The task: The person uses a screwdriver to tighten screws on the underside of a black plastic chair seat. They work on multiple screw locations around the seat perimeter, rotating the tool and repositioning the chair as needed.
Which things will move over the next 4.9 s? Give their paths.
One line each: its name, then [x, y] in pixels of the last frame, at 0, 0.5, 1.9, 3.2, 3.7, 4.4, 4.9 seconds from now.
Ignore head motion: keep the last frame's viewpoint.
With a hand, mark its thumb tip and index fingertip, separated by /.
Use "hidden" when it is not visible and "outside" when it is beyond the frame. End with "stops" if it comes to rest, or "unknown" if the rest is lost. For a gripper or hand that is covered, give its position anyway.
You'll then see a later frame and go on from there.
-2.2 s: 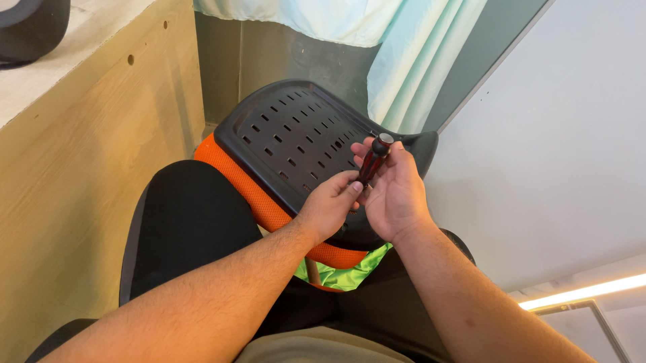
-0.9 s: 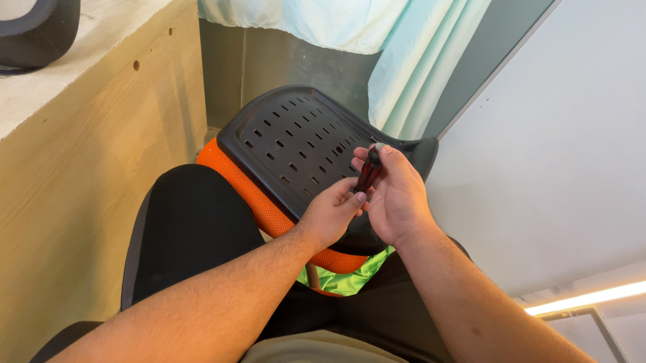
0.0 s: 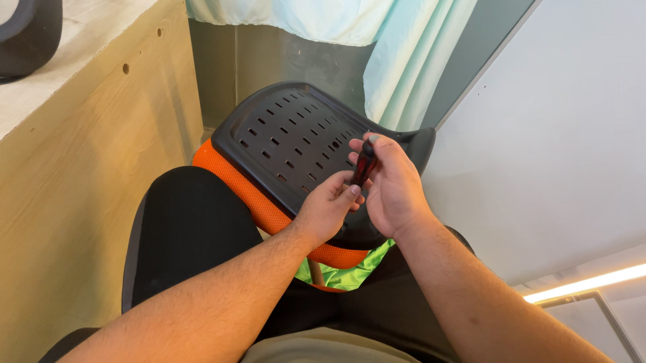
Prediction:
left hand: [359, 187]/[368, 184] [360, 192]/[363, 187] [345, 225]/[345, 223] [358, 179]/[368, 177] [360, 179]/[369, 178] [359, 194]/[356, 185] [356, 195]/[359, 189]
right hand: [384, 144]/[370, 141] [388, 138]/[369, 146] [355, 173]/[354, 140] [384, 140]/[362, 143] [390, 139]/[365, 142] [382, 146]/[369, 145] [383, 150]/[365, 148]

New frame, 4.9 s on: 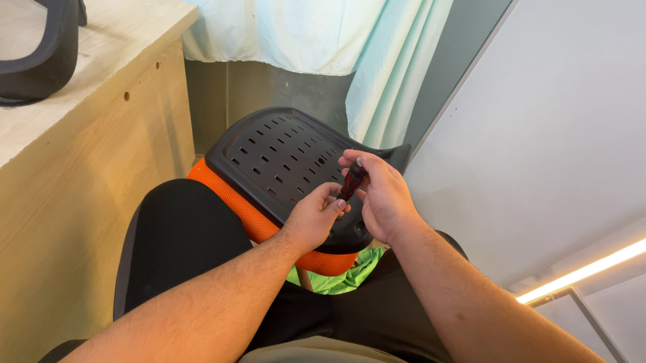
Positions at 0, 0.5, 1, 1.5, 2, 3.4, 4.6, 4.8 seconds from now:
left hand: [344, 202]/[347, 197] [346, 206]/[343, 198] [341, 196]/[351, 189] [341, 201]/[349, 193] [344, 198]/[351, 192] [330, 230]/[327, 227] [347, 200]/[349, 188] [348, 200]/[352, 193]
right hand: [366, 159]/[350, 157] [358, 155]/[355, 158] [367, 156]/[357, 156] [354, 156]/[346, 153] [367, 155]/[351, 156] [345, 180]/[341, 145] [361, 157]/[346, 154] [366, 157]/[349, 155]

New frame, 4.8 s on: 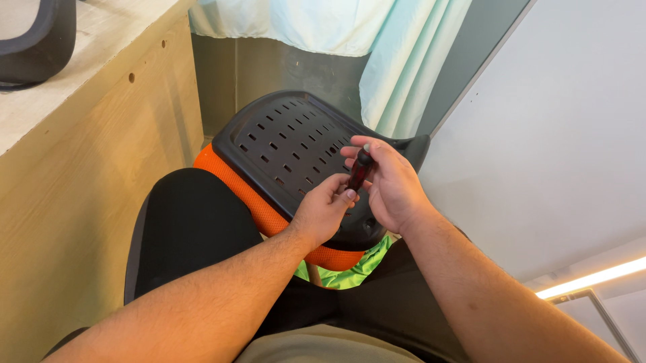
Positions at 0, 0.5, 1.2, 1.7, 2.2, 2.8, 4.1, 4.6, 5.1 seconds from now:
left hand: [356, 192]/[360, 184] [355, 194]/[358, 189] [346, 191]/[358, 189] [348, 192]/[356, 188] [352, 197]/[345, 183] [351, 199]/[348, 191] [351, 196]/[359, 186] stops
right hand: [377, 147]/[359, 145] [375, 145]/[367, 148] [376, 145]/[357, 148] [376, 143]/[356, 146] [363, 146]/[358, 146] [369, 146]/[362, 148] [380, 149]/[362, 146] [373, 149]/[371, 151] [378, 146]/[369, 151]

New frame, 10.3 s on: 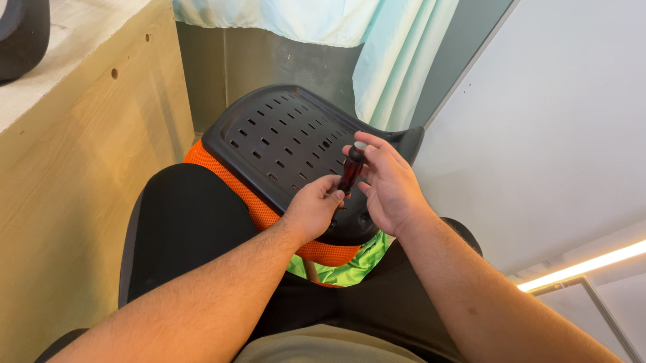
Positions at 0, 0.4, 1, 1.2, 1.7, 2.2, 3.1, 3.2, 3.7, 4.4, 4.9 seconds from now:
red and black screwdriver: [349, 172] [349, 175] [352, 177] [352, 176] [349, 179] [347, 181] [382, 184] [379, 184] [345, 192] [326, 221] [327, 189]
left hand: [344, 193]/[351, 185] [346, 195]/[350, 184] [349, 200]/[346, 187] [348, 196]/[354, 191] [347, 201]/[344, 190] [343, 226]/[337, 216] [349, 225]/[334, 222] [348, 223]/[333, 217] [340, 212]/[341, 203] [327, 212]/[327, 208] [341, 188]/[339, 185]
right hand: [371, 152]/[359, 139] [368, 151]/[357, 143] [365, 150]/[359, 148] [370, 154]/[358, 150] [357, 156]/[361, 150] [351, 170]/[361, 150] [389, 174]/[407, 154] [384, 177]/[401, 156] [352, 195]/[353, 173] [350, 197]/[345, 197] [357, 182]/[358, 173]

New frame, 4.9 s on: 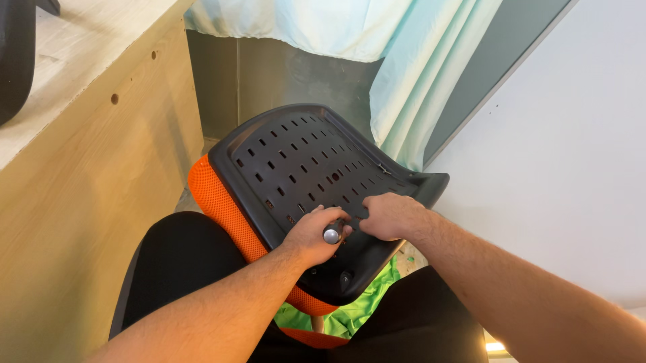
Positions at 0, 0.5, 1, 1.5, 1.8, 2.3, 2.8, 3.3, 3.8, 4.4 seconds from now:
red and black screwdriver: [334, 231] [344, 211] [351, 191] [346, 168] [339, 166] [330, 184] [314, 199] [351, 224] [357, 239] [379, 229]
left hand: [349, 231]/[347, 226] [350, 219]/[347, 218] [354, 208]/[343, 206] [356, 187]/[343, 185] [352, 184]/[340, 188] [346, 201]/[335, 201] [325, 220]/[318, 214] [328, 236]/[331, 228] [327, 240]/[326, 234] [342, 283]/[342, 271]
right hand: [367, 225]/[368, 211] [368, 214]/[369, 183] [372, 204]/[381, 188] [385, 188]/[393, 174] [395, 188]/[400, 188] [361, 183]/[356, 182] [335, 228]/[329, 218] [331, 231]/[336, 228] [337, 251]/[337, 232] [366, 236]/[383, 211]

